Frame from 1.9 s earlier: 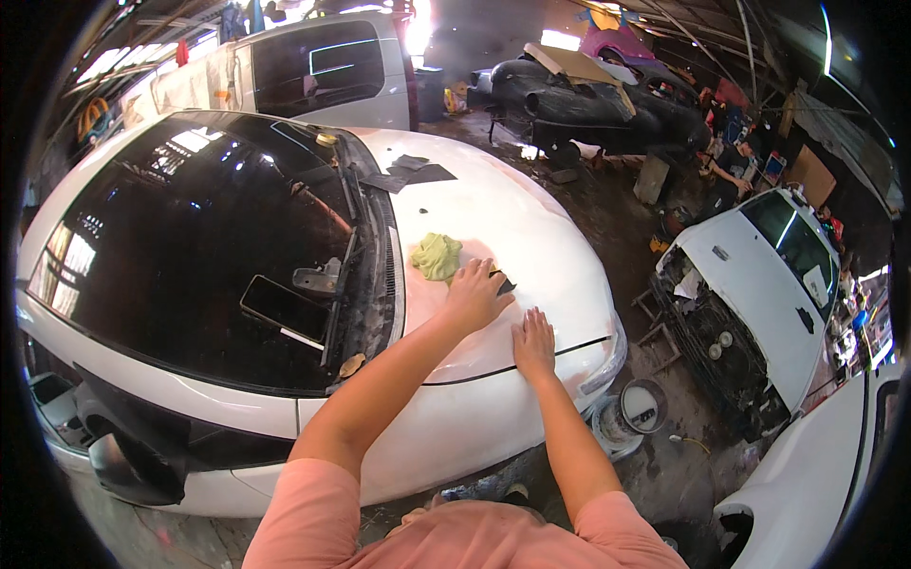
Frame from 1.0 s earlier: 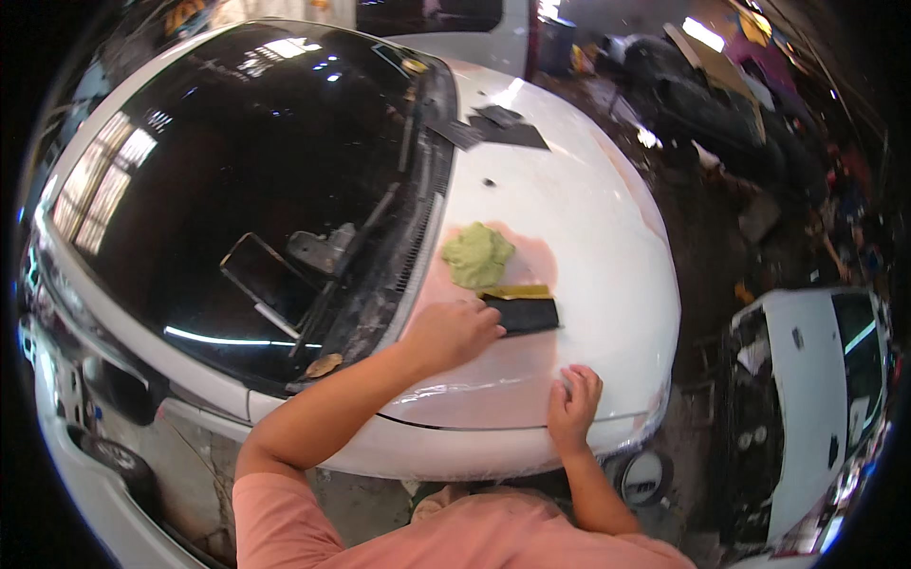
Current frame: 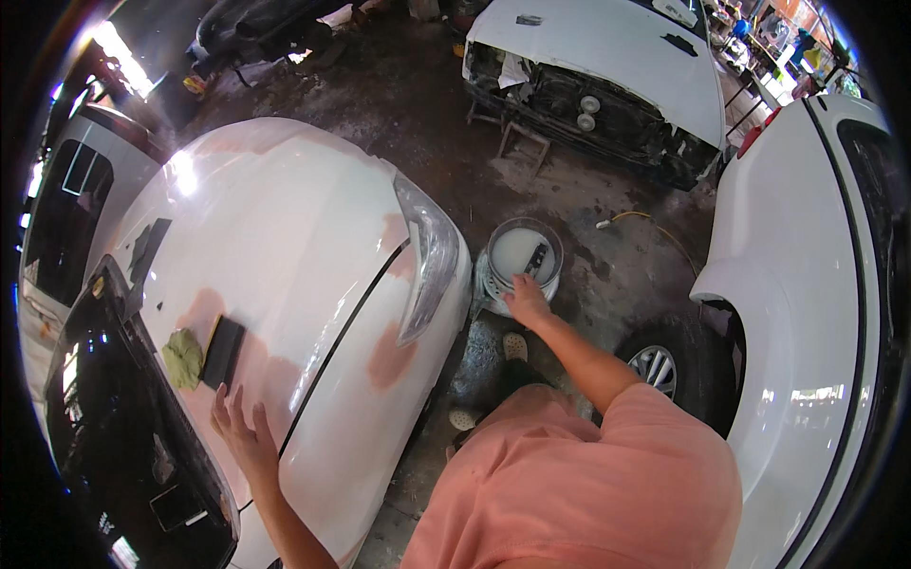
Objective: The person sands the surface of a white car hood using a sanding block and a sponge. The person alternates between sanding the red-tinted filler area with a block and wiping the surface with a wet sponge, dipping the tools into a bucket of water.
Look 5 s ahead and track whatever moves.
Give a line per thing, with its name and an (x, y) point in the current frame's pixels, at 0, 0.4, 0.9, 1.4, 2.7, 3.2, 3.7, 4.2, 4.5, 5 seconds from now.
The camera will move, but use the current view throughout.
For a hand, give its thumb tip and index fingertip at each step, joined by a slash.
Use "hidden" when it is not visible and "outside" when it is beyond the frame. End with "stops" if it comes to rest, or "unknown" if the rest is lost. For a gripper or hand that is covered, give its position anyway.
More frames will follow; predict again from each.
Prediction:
black sandpaper sheet with yellow backing: hidden hidden hidden (533, 242) (455, 245) (479, 231) (496, 238) (482, 291) (483, 324) (435, 398)
worn black sanding block: (537, 259) (537, 259) (537, 259) (537, 259) (537, 259) (537, 259) (537, 259) (537, 259) (511, 291) (444, 372)
left hand: (252, 406)/(235, 387) (249, 427)/(220, 417) (250, 418)/(223, 410) (263, 392)/(235, 384) (447, 248)/(436, 237) (455, 257)/(466, 244) (494, 263)/(482, 230) (462, 293)/(468, 306) (458, 334)/(457, 330) (409, 409)/(409, 396)
right hand: (501, 294)/(509, 274) (511, 290)/(512, 284) (510, 276)/(509, 275) (543, 236)/(541, 236) (468, 221)/(462, 200) (505, 230)/(507, 217) (514, 221)/(509, 217) (509, 269)/(518, 249) (516, 278)/(524, 270) (465, 381)/(445, 356)

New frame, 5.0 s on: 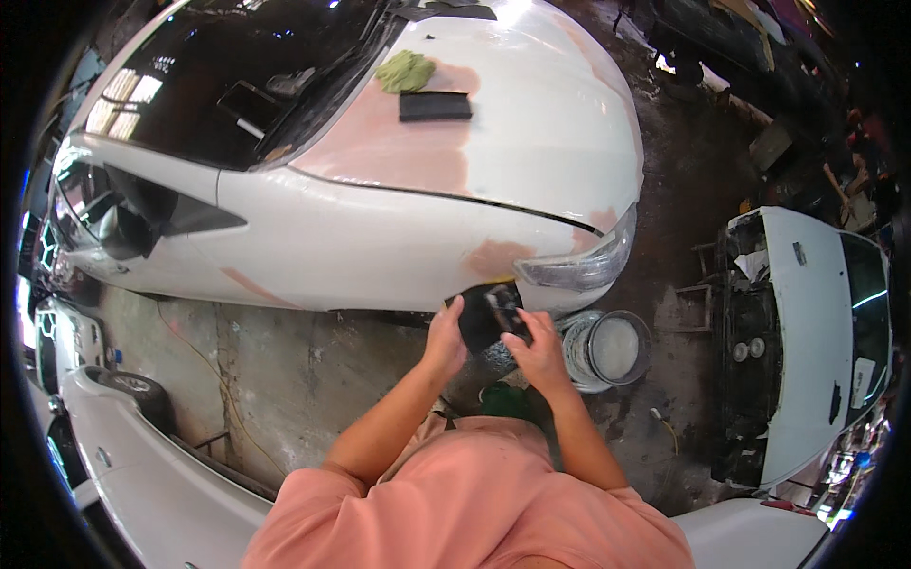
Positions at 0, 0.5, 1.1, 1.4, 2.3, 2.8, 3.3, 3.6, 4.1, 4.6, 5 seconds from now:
green sponge cloth: (404, 71) (404, 71) (404, 71) (404, 71) (404, 71) (404, 71) (404, 71) (391, 77) (521, 138) (608, 363) (589, 352)
folded black sandpaper with yellow backing: (434, 107) (434, 107) (434, 107) (434, 107) (434, 107) (425, 108) (489, 72) (491, 81) stops
black sandpaper sheet with yellow backing: (480, 317) (405, 321) (369, 319) (351, 314) (336, 226) (409, 158) (407, 156) (410, 163) (413, 161) (391, 156) (393, 155)
worn black sanding block: (510, 314) (413, 324) (373, 324) (341, 335) hidden hidden hidden hidden hidden hidden hidden
left hand: (460, 297)/(470, 293) (385, 316)/(395, 305) (355, 322)/(364, 304) (316, 319)/(323, 303) (347, 221)/(335, 209) (413, 171)/(424, 146) (419, 171)/(440, 148) (426, 171)/(444, 153) (419, 168)/(434, 160) (386, 172)/(394, 155) (381, 170)/(399, 156)
right hand: (510, 337)/(524, 310) (413, 346)/(425, 312) (376, 346)/(380, 311) (360, 324)/(365, 291) (371, 279)/(365, 240) (438, 140)/(442, 98) (487, 95)/(508, 84) (404, 88)/(417, 56) (545, 145)/(553, 126) (612, 360)/(620, 360) (582, 353)/(590, 356)

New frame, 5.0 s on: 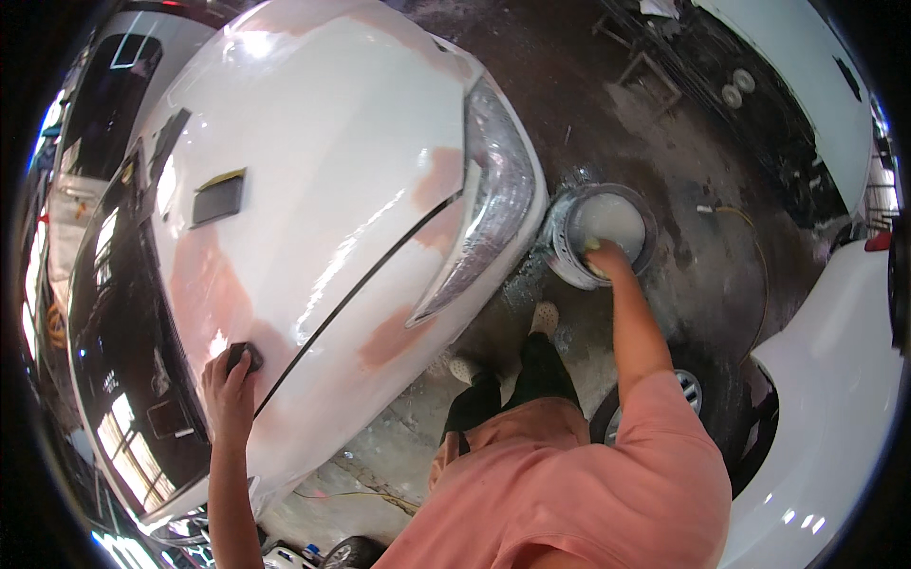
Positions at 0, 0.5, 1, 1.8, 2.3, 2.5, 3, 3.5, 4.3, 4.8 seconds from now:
green sponge cloth: (591, 248) (535, 266) (191, 307) (314, 202) (318, 206) (305, 221) (313, 214) (314, 213) (313, 219) (310, 221)
black sandpaper sheet with yellow backing: (242, 358) (240, 346) (262, 335) (270, 310) (261, 357) (268, 305) (267, 335) (257, 368) (257, 361) (257, 315)
left hand: (250, 376)/(243, 356) (265, 360)/(254, 342) (280, 352)/(270, 331) (279, 335)/(271, 311) (269, 364)/(264, 341) (276, 332)/(270, 308) (275, 350)/(268, 328) (268, 370)/(260, 350) (268, 363)/(258, 342) (267, 333)/(257, 312)
right hand: (585, 255)/(596, 246) (556, 242)/(539, 202) (198, 266)/(209, 231) (320, 188)/(338, 152) (328, 185)/(342, 151) (320, 190)/(331, 159) (325, 187)/(337, 155) stops

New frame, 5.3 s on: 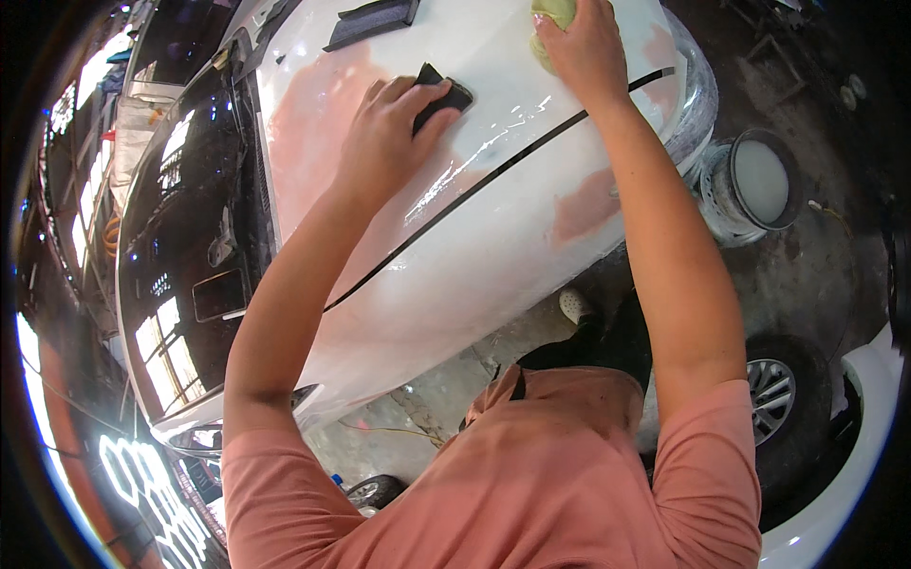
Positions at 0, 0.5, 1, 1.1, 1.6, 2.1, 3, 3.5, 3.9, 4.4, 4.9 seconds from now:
green sponge cloth: (549, 23) (556, 25) (557, 29) (551, 31) (550, 34) (550, 38) (557, 30) (556, 29) (555, 28) (551, 32) (546, 42)
black sandpaper sheet with yellow backing: (440, 97) (427, 157) (401, 209) (410, 188) (453, 133) (453, 133) (428, 166) (424, 185) (418, 190) (418, 181) (450, 124)
left hand: (439, 137)/(432, 109) (434, 179)/(431, 150) (416, 222)/(414, 190) (422, 210)/(420, 179) (449, 170)/(447, 136) (447, 175)/(448, 139) (443, 187)/(435, 156) (446, 198)/(437, 163) (436, 206)/(429, 173) (435, 198)/(429, 167) (455, 155)/(446, 121)

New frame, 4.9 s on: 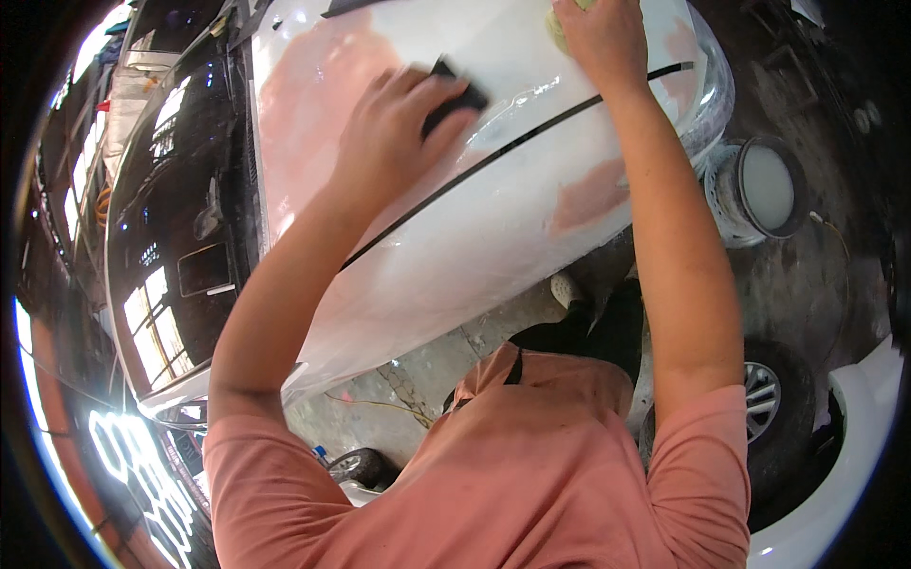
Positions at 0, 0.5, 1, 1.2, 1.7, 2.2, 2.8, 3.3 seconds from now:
black sandpaper sheet with yellow backing: (453, 97) (450, 79) (420, 114) (400, 143) (433, 87) (438, 71) (400, 157) (395, 168)
left hand: (456, 129)/(448, 93) (445, 119)/(440, 85) (421, 144)/(416, 112) (412, 161)/(405, 127) (435, 115)/(425, 85) (435, 107)/(427, 77) (414, 165)/(407, 135) (410, 180)/(409, 145)

